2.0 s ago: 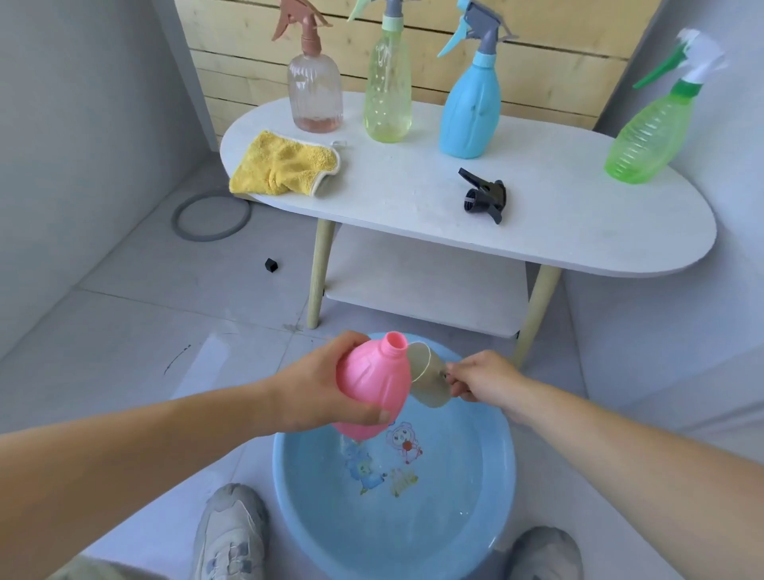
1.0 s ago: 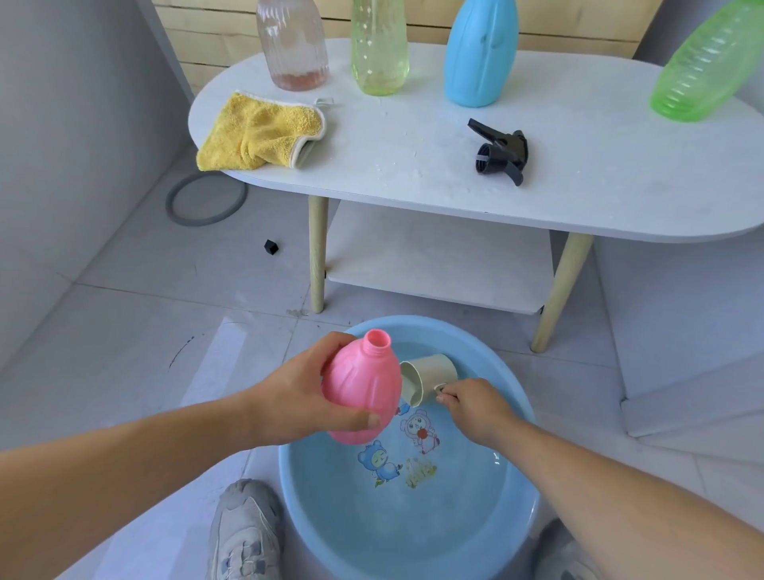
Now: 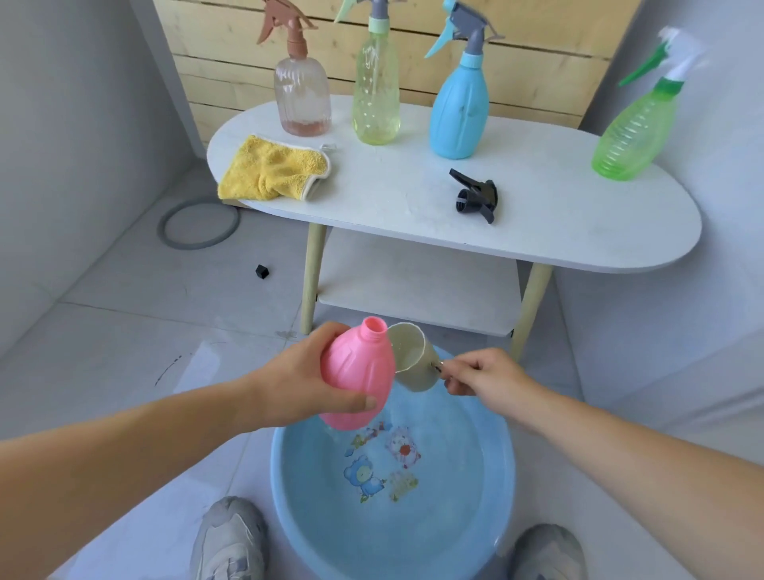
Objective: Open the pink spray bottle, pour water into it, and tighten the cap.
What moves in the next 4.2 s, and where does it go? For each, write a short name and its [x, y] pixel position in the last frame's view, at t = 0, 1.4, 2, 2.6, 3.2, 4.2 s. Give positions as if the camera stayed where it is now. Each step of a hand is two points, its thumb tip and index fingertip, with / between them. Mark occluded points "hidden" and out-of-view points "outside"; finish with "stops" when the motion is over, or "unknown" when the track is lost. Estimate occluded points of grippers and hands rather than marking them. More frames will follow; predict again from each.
pink spray bottle: [358, 373] [370, 353] stops
cream mug with ring handle: [413, 356] [429, 263] [435, 253] [438, 251] stops
left hand: [371, 404]/[364, 339] [386, 385]/[373, 317] [387, 384]/[372, 315] [390, 383]/[375, 316] stops
right hand: [443, 361]/[440, 380] [491, 283]/[483, 310] [498, 278]/[489, 298] [499, 279]/[489, 291] [504, 282]/[494, 301] [498, 284]/[496, 303]

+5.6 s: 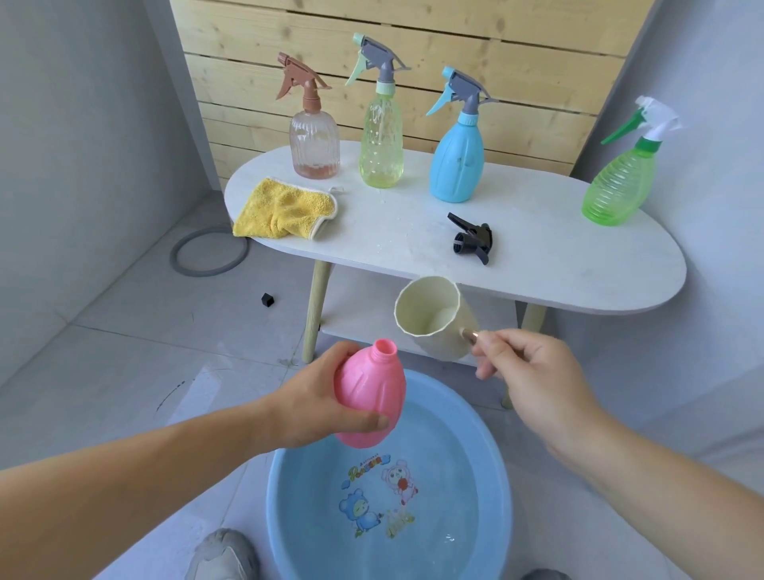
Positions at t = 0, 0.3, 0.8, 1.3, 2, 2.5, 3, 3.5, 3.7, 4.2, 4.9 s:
pink spray bottle: [370, 392] [370, 405] [364, 420] [356, 413] [360, 402] [372, 395] [382, 393] stops
cream mug with ring handle: [436, 317] [423, 390] [416, 427] [415, 431] [410, 400] [452, 333] [451, 317] [443, 313] [445, 309] stops
left hand: [384, 426]/[376, 357] [383, 437]/[376, 368] [371, 452]/[372, 386] [366, 445]/[364, 382] [372, 434]/[368, 369] [387, 429]/[378, 360] [399, 427]/[387, 358] stops
right hand: [482, 331]/[475, 366] [443, 387]/[441, 410] [426, 434]/[440, 453] [427, 439]/[442, 457] [432, 398]/[431, 417] [510, 340]/[512, 385] [517, 330]/[510, 363] [503, 338]/[495, 358] [502, 338]/[491, 348] [499, 334]/[497, 357] [503, 339]/[496, 357]

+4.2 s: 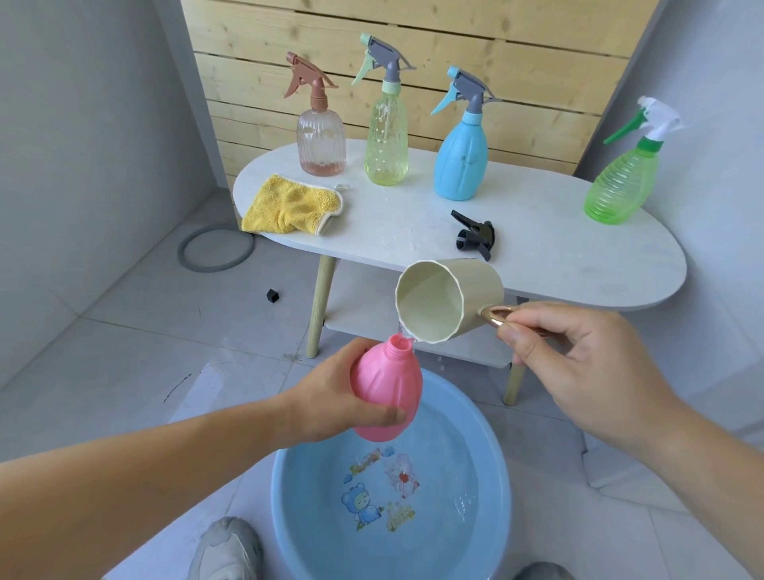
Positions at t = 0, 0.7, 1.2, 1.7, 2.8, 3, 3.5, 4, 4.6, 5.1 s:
pink spray bottle: [387, 387] [386, 389] [386, 390] [387, 391] [387, 394] [386, 393] [385, 391] [389, 370] [450, 331] [473, 321]
cream mug with ring handle: [449, 300] [446, 297] [446, 297] [444, 296] [438, 298] [436, 297] [439, 289] [463, 304] [576, 237] [581, 246]
left hand: [402, 418]/[393, 351] [402, 420]/[393, 353] [403, 421]/[394, 353] [402, 422]/[393, 354] [403, 425]/[394, 358] [403, 424]/[394, 356] [399, 421]/[392, 354] [407, 402]/[395, 337] [467, 361]/[451, 303] [492, 350]/[475, 293]
right hand: [499, 325]/[497, 347] [503, 330]/[496, 347] [501, 332]/[494, 345] [498, 334]/[494, 346] [494, 339]/[489, 354] [494, 341]/[492, 355] [493, 338]/[490, 351] [537, 295]/[518, 311] [640, 232]/[644, 241] [644, 236]/[628, 250]

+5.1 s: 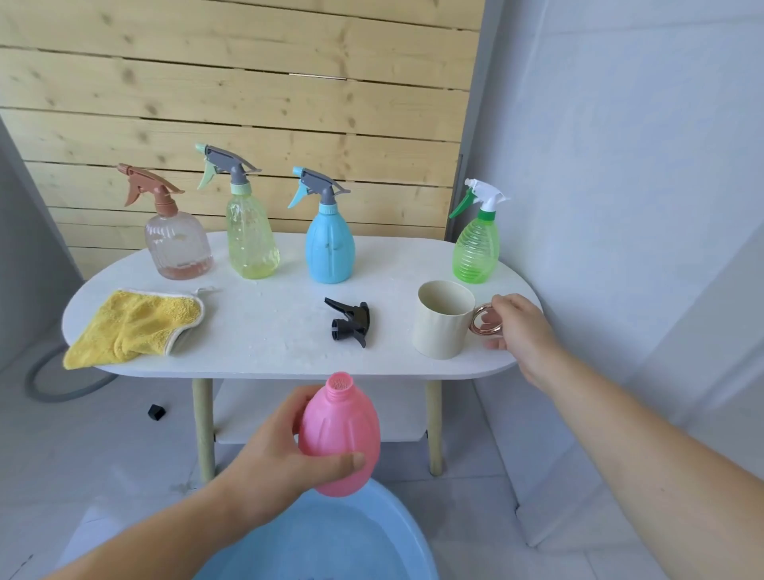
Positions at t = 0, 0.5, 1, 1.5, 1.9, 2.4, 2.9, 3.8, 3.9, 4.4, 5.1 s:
pink spray bottle: [340, 434] [330, 435] [293, 419] [267, 381] [267, 327] [289, 310] [303, 305] [307, 298] [306, 297] [308, 300] [316, 298]
black spray head: [351, 322] [351, 322] [346, 317] [338, 261] [370, 170] [384, 164] [378, 161] [293, 222] [292, 220] [294, 226] [304, 226]
left hand: [358, 469]/[344, 396] [349, 468]/[333, 395] [312, 450]/[298, 382] [286, 406]/[272, 349] [296, 343]/[265, 299] [313, 320]/[287, 285] [326, 312]/[300, 280] [330, 305]/[305, 268] [329, 302]/[305, 266] [322, 313]/[304, 275] [329, 316]/[288, 264]
right hand: [495, 299]/[487, 314] [490, 264]/[491, 271] [323, 330]/[335, 316] [318, 278]/[326, 267] [348, 221]/[348, 188] [366, 213]/[363, 180] [360, 212]/[357, 177] [315, 242]/[276, 221] [312, 242]/[272, 197] [313, 249]/[284, 222] [315, 251]/[296, 237]

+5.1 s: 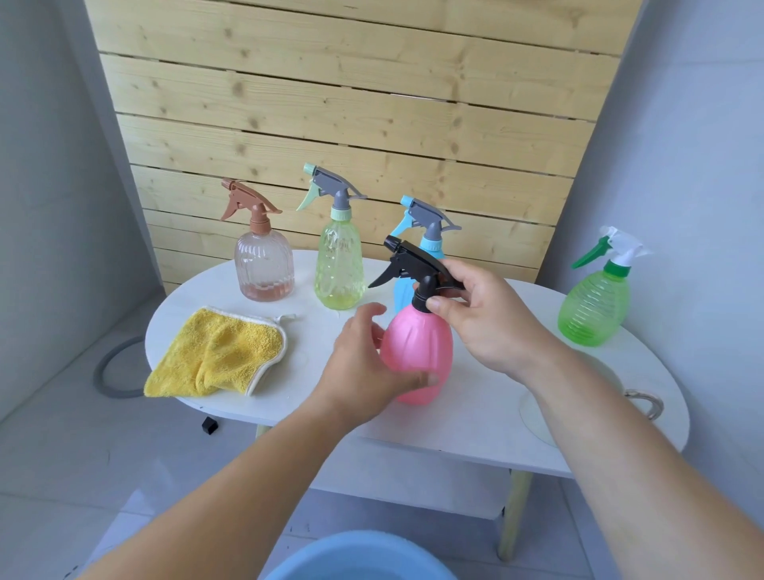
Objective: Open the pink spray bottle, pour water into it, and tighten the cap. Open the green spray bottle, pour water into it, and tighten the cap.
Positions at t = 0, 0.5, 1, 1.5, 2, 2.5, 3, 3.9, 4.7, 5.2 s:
pink spray bottle: [417, 352] [418, 354] [418, 356] [417, 356] [416, 355] [448, 327] [518, 300] stops
black spray head: [418, 268] [422, 269] [422, 269] [420, 272] [424, 271] [465, 239] [536, 229] stops
green ribbed spray bottle: [593, 307] [593, 307] [593, 307] [593, 307] [593, 307] [593, 307] [593, 307] [593, 307] [591, 310] [658, 267]
white and green spray head: [618, 248] [618, 248] [618, 248] [618, 248] [618, 248] [618, 248] [618, 248] [618, 248] [621, 244] [755, 187]
left hand: [434, 377]/[386, 305] [437, 382]/[400, 307] [436, 378]/[412, 314] [436, 386]/[410, 326] [434, 395]/[414, 321] [468, 363]/[451, 300] [544, 320]/[513, 276] [545, 316]/[513, 277] [583, 294]/[574, 305] [606, 303]/[591, 265]
right hand: [431, 301]/[413, 283] [432, 302]/[419, 292] [431, 302]/[419, 293] [428, 305]/[420, 291] [426, 298]/[439, 278] [483, 284]/[465, 298] [552, 270]/[534, 280] [555, 269]/[538, 261] [609, 251]/[608, 234] [725, 196]/[730, 183]

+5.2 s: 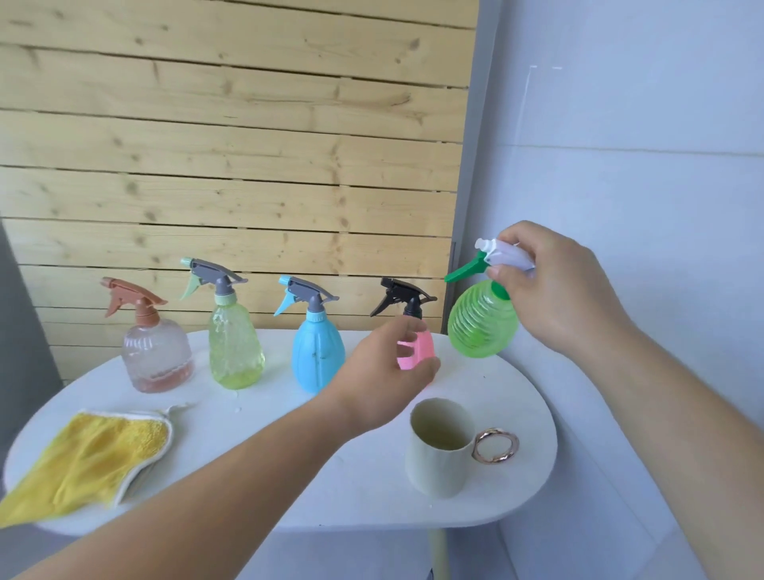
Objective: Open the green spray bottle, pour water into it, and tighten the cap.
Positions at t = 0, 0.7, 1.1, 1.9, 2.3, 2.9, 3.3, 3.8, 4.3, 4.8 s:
cream mug with ring handle: [439, 447] [439, 447] [439, 447] [439, 447] [439, 447] [439, 447] [439, 447] [439, 447] [439, 443] [354, 505]
green ribbed spray bottle: [482, 319] [287, 566] outside outside outside outside outside outside outside outside
white and green spray head: [503, 259] [357, 469] [345, 508] [347, 484] [397, 403] [344, 448] [333, 446] [325, 460] stops
left hand: [437, 358]/[427, 325] outside/[257, 560] outside outside outside/[209, 556] outside outside/[224, 577] outside/[284, 562] outside/[339, 571] outside
right hand: [493, 265]/[491, 257] [304, 514]/[342, 464] [315, 553]/[326, 511] [326, 534]/[320, 478] [369, 419]/[382, 399] [318, 451]/[354, 443] [325, 450]/[362, 418] [433, 400]/[413, 390] [495, 450]/[488, 437] [422, 550]/[422, 575]

